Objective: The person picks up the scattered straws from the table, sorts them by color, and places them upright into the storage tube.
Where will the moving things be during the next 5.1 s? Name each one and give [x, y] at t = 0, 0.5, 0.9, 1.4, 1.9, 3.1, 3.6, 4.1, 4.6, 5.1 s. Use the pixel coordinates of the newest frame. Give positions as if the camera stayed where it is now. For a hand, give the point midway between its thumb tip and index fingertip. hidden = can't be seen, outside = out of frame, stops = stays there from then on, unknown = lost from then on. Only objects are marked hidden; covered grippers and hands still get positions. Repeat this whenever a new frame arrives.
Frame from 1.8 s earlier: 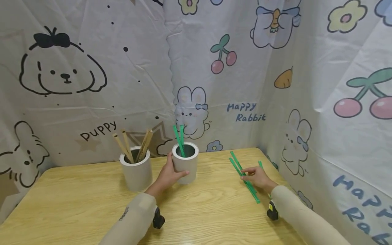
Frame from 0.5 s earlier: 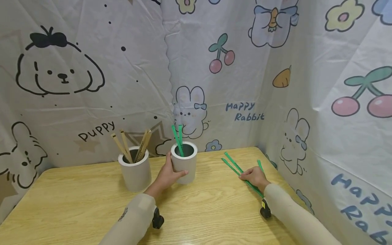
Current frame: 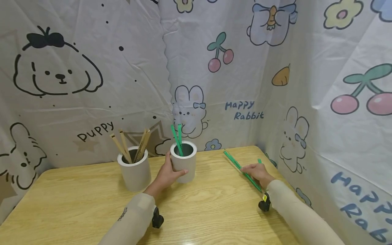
green wrapped straw: [243, 172] [228, 132] [195, 117] [181, 144] hidden hidden hidden hidden hidden hidden
green wrapped straw: [241, 169] [241, 169] [241, 169] [241, 169] hidden [241, 170] [241, 170] [240, 171] [240, 169] [241, 161]
right hand: [240, 169] [227, 133] [194, 119] [188, 136] [209, 145] [242, 167] [241, 169] [241, 173] [242, 171] [240, 162]

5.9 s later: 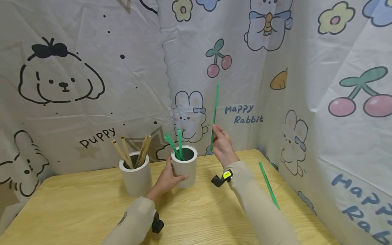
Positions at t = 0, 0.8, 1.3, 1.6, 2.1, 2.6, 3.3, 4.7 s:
green wrapped straw: [215, 118] [177, 137] hidden hidden hidden hidden hidden hidden
green wrapped straw: [269, 185] [269, 185] [269, 185] [269, 185] [268, 185] [269, 186] [270, 185] [231, 134]
right hand: [213, 126] [184, 132] [217, 141] [242, 152] [261, 173] [263, 178] [265, 180] [230, 132]

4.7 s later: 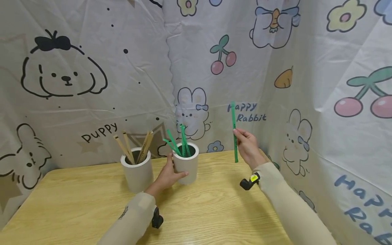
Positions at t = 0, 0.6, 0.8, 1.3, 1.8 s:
green wrapped straw: [235, 133] [205, 122] [199, 121] [189, 129] [189, 145]
right hand: [233, 130] [204, 119] [198, 119] [189, 128] [194, 133]

